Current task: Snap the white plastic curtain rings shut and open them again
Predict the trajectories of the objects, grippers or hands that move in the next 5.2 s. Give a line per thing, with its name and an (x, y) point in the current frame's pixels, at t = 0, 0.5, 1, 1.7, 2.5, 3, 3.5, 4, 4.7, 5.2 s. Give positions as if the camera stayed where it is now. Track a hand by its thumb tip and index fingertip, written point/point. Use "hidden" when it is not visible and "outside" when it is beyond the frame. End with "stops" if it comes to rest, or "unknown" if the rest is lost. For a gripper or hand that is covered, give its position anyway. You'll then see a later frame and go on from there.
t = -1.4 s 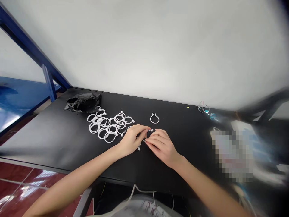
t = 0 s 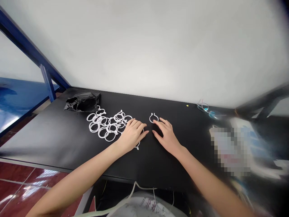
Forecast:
white plastic curtain ring: (154, 119) (152, 127) (142, 134) (145, 141) hidden hidden hidden hidden hidden hidden
pile of white curtain rings: (108, 124) (108, 124) (108, 124) (108, 124) (113, 125) (118, 125) (152, 126) (150, 127) (148, 130) (148, 130)
bunch of white curtain rings: hidden hidden hidden hidden hidden hidden hidden (162, 122) (154, 117) (147, 119)
left hand: (148, 131)/(147, 128) (149, 132)/(152, 130) (146, 129)/(151, 132) (146, 141)/(146, 142) (108, 119)/(105, 111) (118, 124)/(117, 114) (153, 126)/(155, 118) (144, 116)/(147, 114) (148, 120)/(148, 118) (148, 119)/(144, 113)
right hand: (155, 130)/(152, 121) (152, 137)/(148, 136) (151, 138)/(149, 137) (148, 147)/(147, 142) (115, 147)/(121, 120) (119, 136)/(123, 118) (154, 129)/(152, 120) (158, 121)/(158, 123) (147, 119)/(150, 118) (146, 119)/(149, 116)

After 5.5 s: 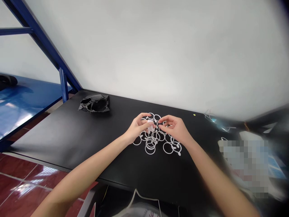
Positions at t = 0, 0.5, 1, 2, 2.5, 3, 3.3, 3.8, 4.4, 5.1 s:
bunch of white curtain rings: (150, 126) (145, 125) (148, 126) (145, 126) (144, 126) (145, 125) (146, 123) (145, 124) (152, 130) (156, 142)
left hand: (154, 122)/(151, 117) (149, 116)/(152, 114) (157, 127)/(156, 120) (148, 115)/(152, 115) (143, 112)/(148, 114) (146, 114)/(150, 115) (146, 113)/(152, 114) (148, 115)/(152, 117) (149, 116)/(159, 119) (151, 121)/(170, 144)
right hand: (158, 126)/(159, 123) (161, 131)/(158, 130) (155, 126)/(157, 128) (158, 130)/(157, 133) (152, 135)/(155, 137) (160, 128)/(157, 130) (157, 131)/(156, 132) (162, 128)/(162, 132) (162, 128)/(161, 124) (158, 131)/(153, 132)

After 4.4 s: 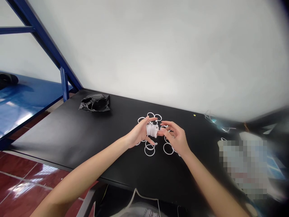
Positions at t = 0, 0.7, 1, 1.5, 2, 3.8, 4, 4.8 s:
bunch of white curtain rings: (152, 130) (156, 142) (156, 138) (157, 138) (156, 132) (169, 167) (166, 159) (160, 137)
left hand: (149, 116)/(159, 119) (152, 121)/(170, 144) (144, 115)/(167, 133) (144, 115)/(170, 133) (143, 119)/(168, 141) (152, 178)/(154, 168) (160, 168)/(161, 145) (152, 136)/(160, 120)
right hand: (162, 128)/(161, 124) (158, 131)/(153, 132) (155, 140)/(155, 141) (151, 147)/(150, 140) (155, 139)/(154, 138) (160, 156)/(151, 144) unknown

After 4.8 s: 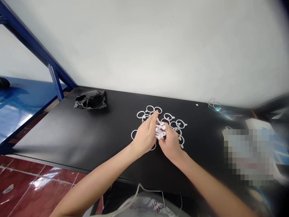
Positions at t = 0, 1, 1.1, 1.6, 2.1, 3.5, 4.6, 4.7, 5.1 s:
bunch of white curtain rings: (160, 131) (152, 134) (152, 135) (149, 138) (152, 138) (151, 141) (153, 142) (153, 141) (154, 139)
left hand: (153, 130)/(160, 113) (162, 134)/(167, 121) (163, 135)/(168, 123) (159, 131)/(168, 121) (161, 136)/(166, 116) (164, 143)/(172, 132) (163, 150)/(170, 129) (161, 150)/(169, 129) (156, 144)/(167, 129)
right hand: (161, 132)/(156, 127) (158, 135)/(157, 137) (159, 136)/(158, 137) (163, 134)/(163, 134) (160, 136)/(160, 137) (164, 143)/(167, 134) (150, 147)/(149, 149) (151, 144)/(149, 149) (149, 143)/(149, 146)

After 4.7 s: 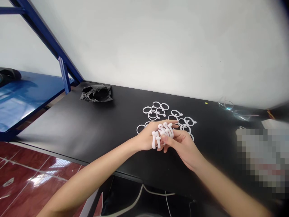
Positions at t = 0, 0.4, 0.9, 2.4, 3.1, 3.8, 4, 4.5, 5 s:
bunch of white curtain rings: (163, 134) (164, 133) (165, 132) (164, 137) (166, 133) (170, 136) (172, 134) (171, 130) (174, 130)
left hand: (172, 144)/(180, 123) (165, 139)/(177, 123) (167, 133)/(175, 127) (174, 140)/(179, 139) (165, 135)/(166, 134) (165, 132)/(154, 139) (167, 128)/(156, 137) (162, 127)/(162, 128) (164, 127)/(162, 135)
right hand: (160, 137)/(158, 143) (159, 136)/(157, 140) (156, 146)/(157, 143) (168, 144)/(159, 167) (161, 140)/(158, 144) (170, 138)/(165, 154) (170, 136)/(167, 154) (160, 137)/(159, 140) (167, 134)/(165, 147)

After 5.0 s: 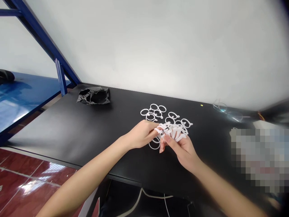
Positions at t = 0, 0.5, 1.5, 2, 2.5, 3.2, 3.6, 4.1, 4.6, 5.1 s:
pile of white curtain rings: (164, 120) (164, 120) (164, 120) (164, 120) (164, 120) (165, 120) (167, 121) (168, 121) (167, 121) (172, 122)
bunch of white curtain rings: (171, 131) (161, 130) (121, 110) stops
small bunch of white curtain rings: hidden hidden hidden (145, 131) (145, 128) (145, 127) (148, 118) (147, 114) (143, 118) (148, 116)
left hand: (161, 129)/(160, 137) (157, 129)/(162, 125) (139, 117)/(142, 110) (149, 125)/(156, 118) (144, 129)/(149, 125) (144, 123)/(147, 124) (146, 118)/(149, 118) (147, 116)/(152, 111) (144, 122)/(148, 115) (141, 116)/(151, 113)
right hand: (164, 136)/(162, 149) (162, 135)/(161, 135) (186, 125)/(182, 123) (165, 132)/(160, 132) (165, 140)/(165, 140) (161, 125)/(160, 127) (158, 126)/(159, 125) (160, 130)/(161, 133) (160, 123)/(161, 128) (154, 119)/(151, 120)

